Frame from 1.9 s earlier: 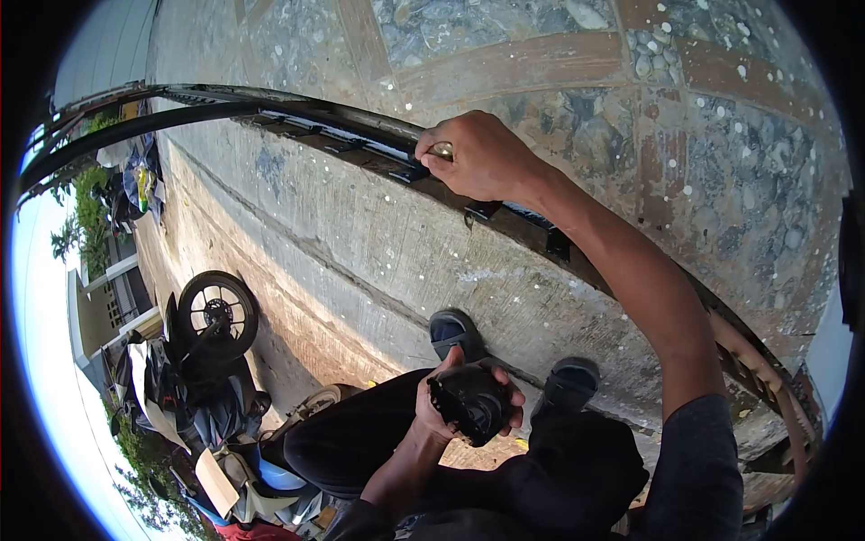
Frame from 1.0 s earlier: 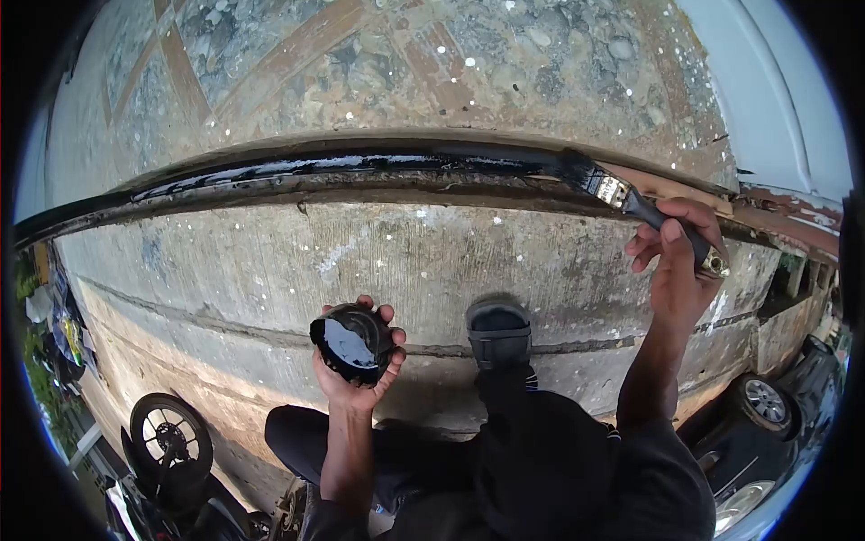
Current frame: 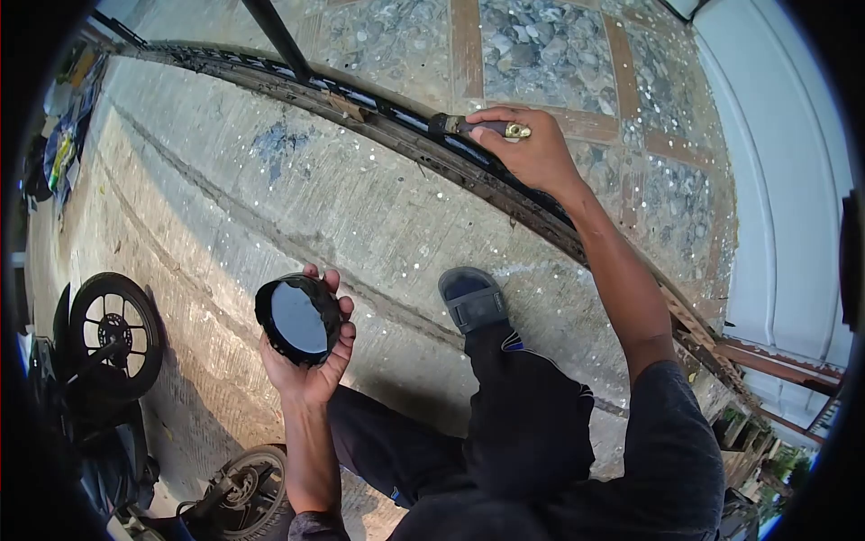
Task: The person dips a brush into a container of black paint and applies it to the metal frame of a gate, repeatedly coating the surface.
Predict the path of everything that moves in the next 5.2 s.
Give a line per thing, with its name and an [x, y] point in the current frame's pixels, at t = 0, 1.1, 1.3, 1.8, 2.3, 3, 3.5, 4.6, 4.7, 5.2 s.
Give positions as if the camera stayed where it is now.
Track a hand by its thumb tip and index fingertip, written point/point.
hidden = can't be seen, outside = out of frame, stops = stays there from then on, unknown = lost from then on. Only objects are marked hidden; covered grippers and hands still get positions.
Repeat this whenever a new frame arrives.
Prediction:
black paint container: [299, 318] [338, 243] [348, 235] [345, 235] [342, 220] [342, 206] [324, 252] [333, 400] [332, 415] [336, 435]
paintbrush with gold-tipped handle: [476, 128] [428, 71] [428, 97] [425, 61] [374, 66] [359, 44] [368, 61] [364, 141] [378, 134] [347, 135]
left hand: [270, 298]/[308, 267] [316, 233]/[337, 205] [327, 225]/[348, 199] [319, 225]/[344, 198] [325, 215]/[339, 187] [324, 199]/[345, 176] [306, 244]/[324, 217] [299, 397]/[321, 369] [299, 408]/[319, 384] [311, 430]/[317, 402]
right hand: [482, 133]/[476, 126] [428, 76]/[419, 73] [429, 101]/[417, 100] [422, 65]/[414, 64] [370, 71]/[363, 72] [356, 46]/[348, 49] [367, 66]/[357, 69] [378, 160]/[374, 156] [380, 154]/[379, 152] [351, 156]/[356, 158]

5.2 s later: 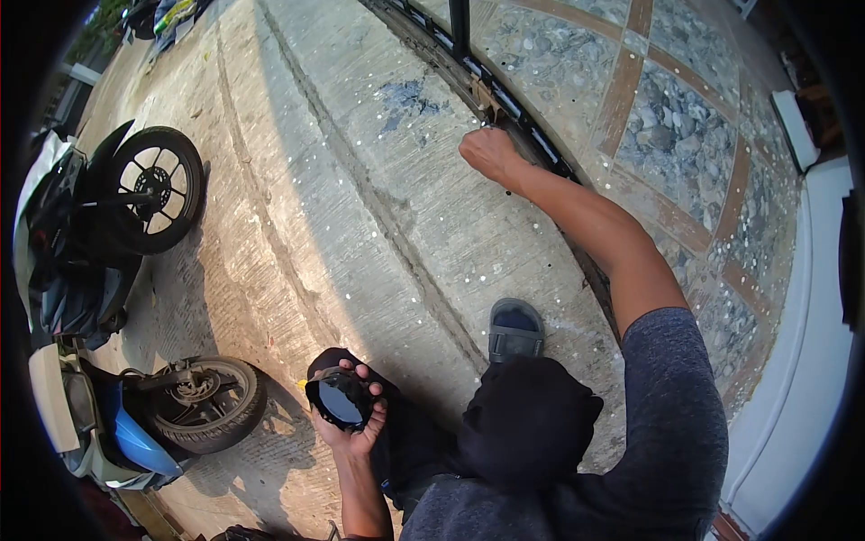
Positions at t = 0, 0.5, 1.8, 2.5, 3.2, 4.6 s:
black paint container: [341, 399] [315, 370] [491, 420] [478, 434] [482, 424] [646, 433]
paintbrush with gold-tipped handle: [484, 127] [535, 273] [611, 316] [609, 305] [580, 335] [673, 470]
left hand: [318, 383]/[340, 360] [297, 353]/[324, 335] [485, 397]/[519, 397] [464, 399]/[511, 413] [471, 393]/[514, 401] [651, 416]/[661, 424]
right hand: [479, 148]/[481, 153] [528, 291]/[533, 284] [607, 335]/[609, 325] [597, 322]/[598, 322] [574, 356]/[576, 349] [671, 469]/[673, 464]

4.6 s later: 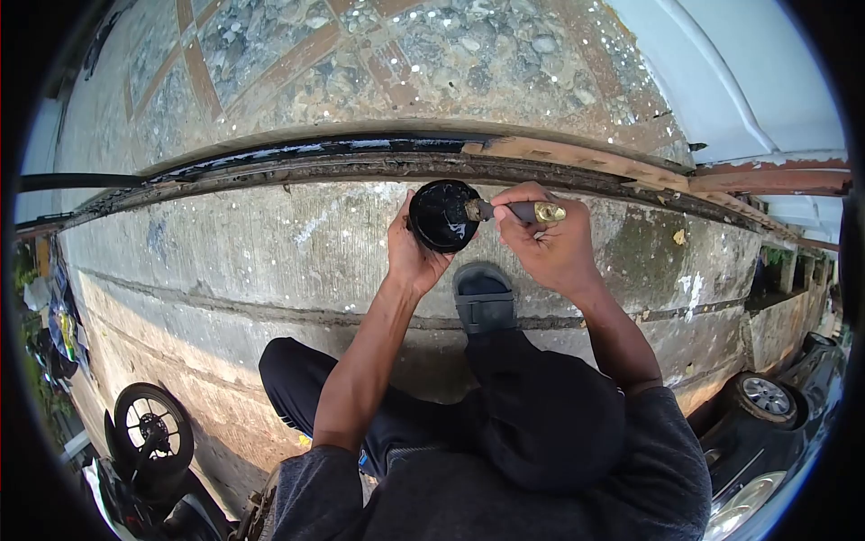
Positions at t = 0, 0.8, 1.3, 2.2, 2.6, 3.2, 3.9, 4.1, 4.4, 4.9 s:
black paint container: [443, 215] [483, 199] [492, 193] [463, 220] [451, 235] [463, 224] [471, 211] [478, 202] [496, 187] [468, 212]
paintbrush with gold-tipped handle: [511, 211] [567, 211] [577, 187] [523, 120] [520, 103] [556, 187] [556, 204] [563, 212] [577, 205] [541, 124]
left hand: [413, 197]/[453, 185] [458, 183]/[493, 174] [471, 179]/[503, 171] [443, 199]/[478, 193] [432, 215]/[468, 207] [438, 209]/[474, 196] [444, 195]/[478, 185] [451, 192]/[484, 178] [476, 172]/[507, 160] [449, 198]/[482, 188]
right hand: [500, 215]/[496, 208] [577, 216]/[572, 204] [593, 190]/[588, 181] [536, 110]/[532, 113] [525, 114]/[531, 112] [570, 184]/[568, 183] [575, 213]/[569, 204] [585, 219]/[577, 212] [593, 208]/[587, 197] [549, 125]/[544, 121]

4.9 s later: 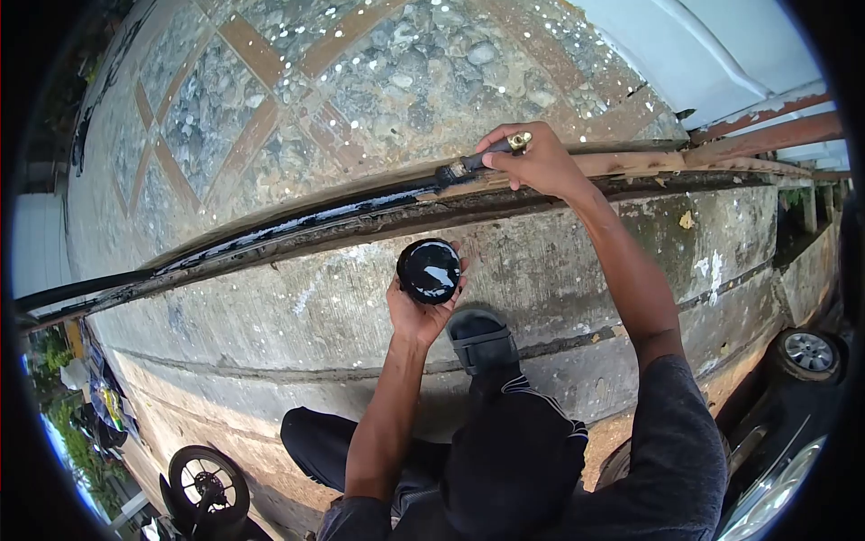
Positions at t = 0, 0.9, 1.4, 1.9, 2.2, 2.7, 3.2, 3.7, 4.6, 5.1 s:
black paint container: [428, 270] [406, 309] [390, 326] [328, 392] [271, 412] [285, 373] [323, 304] [336, 329] [420, 319] [428, 321]
paintbrush with gold-tipped handle: [480, 160] [466, 154] [544, 141] [534, 183] [617, 263] [461, 149] [448, 151] [508, 127] [535, 120] [551, 137]
left hand: [406, 260]/[438, 242] [385, 293]/[416, 277] [373, 311]/[400, 292] [309, 384]/[331, 366] [252, 405]/[268, 389] [266, 356]/[288, 334] [296, 292]/[323, 258] [307, 318]/[329, 285] [389, 306]/[421, 276] [394, 308]/[428, 279]
right hand: [488, 158]/[483, 154] [474, 143]/[474, 145] [550, 131]/[547, 130] [589, 191]/[575, 182] [668, 287]/[658, 274] [486, 131]/[480, 122] [457, 147]/[451, 148] [509, 120]/[501, 118] [543, 112]/[538, 117] [554, 136]/[543, 137]

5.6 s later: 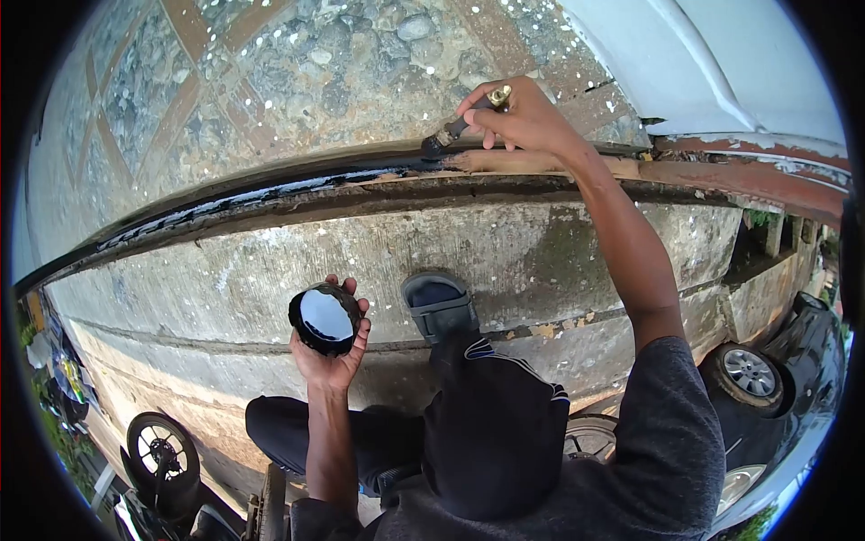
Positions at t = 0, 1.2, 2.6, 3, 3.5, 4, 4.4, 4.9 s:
black paint container: [324, 319] [371, 246] [368, 291] [355, 308] [314, 366] [318, 370] [326, 363] [326, 353]
paintbrush with gold-tipped handle: [464, 120] [428, 248] [492, 141] [493, 134] [493, 117] [415, 137] [456, 138] [438, 137]
left hand: [298, 306]/[330, 279] [338, 238]/[370, 213] [342, 274]/[377, 255] [333, 292]/[363, 270] [293, 353]/[314, 330] [297, 358]/[318, 337] [300, 349]/[326, 328] [298, 339]/[323, 315]
right hand: [480, 116]/[476, 118] [455, 258]/[438, 243] [507, 140]/[504, 137] [504, 128]/[501, 130] [498, 130]/[499, 124] [418, 132]/[416, 134] [466, 129]/[461, 132] [436, 139]/[432, 137]

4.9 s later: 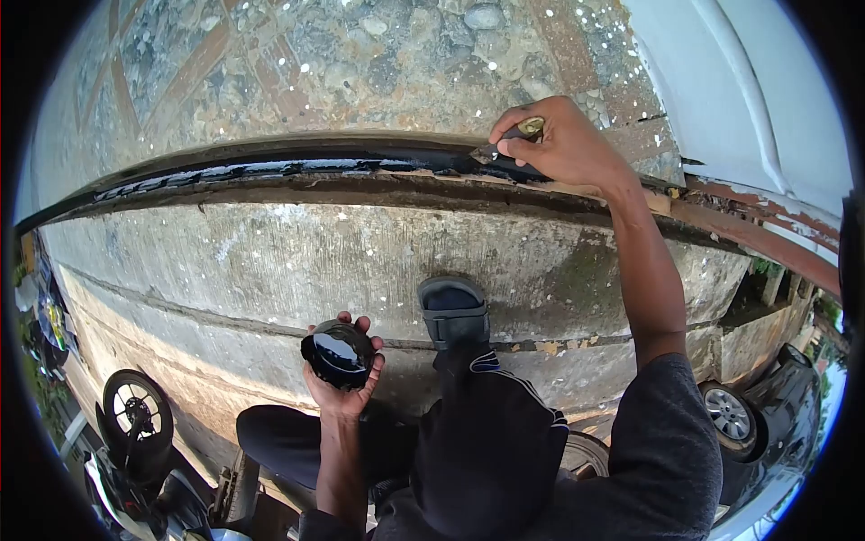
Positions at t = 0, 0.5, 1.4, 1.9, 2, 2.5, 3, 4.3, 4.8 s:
black paint container: [338, 354] [337, 338] [330, 347] [336, 352] [340, 356] [332, 370] [315, 368] [318, 343] [321, 346]
paintbrush with gold-tipped handle: [501, 143] [429, 125] [491, 135] [621, 156] [570, 137] [633, 172] [622, 172] [504, 210] [513, 204]
left hand: [308, 336]/[339, 313] [305, 314]/[340, 296] [298, 320]/[334, 302] [308, 330]/[344, 312] [311, 330]/[348, 312] [311, 358]/[338, 328] [290, 352]/[322, 329] [297, 334]/[318, 312] [300, 333]/[322, 312]
right hand: [500, 146]/[493, 142] [434, 135]/[426, 133] [489, 133]/[487, 132] [616, 140]/[629, 152] [569, 147]/[582, 144] [629, 162]/[635, 168] [628, 158]/[628, 157] [513, 207]/[510, 197] [526, 201]/[520, 190]

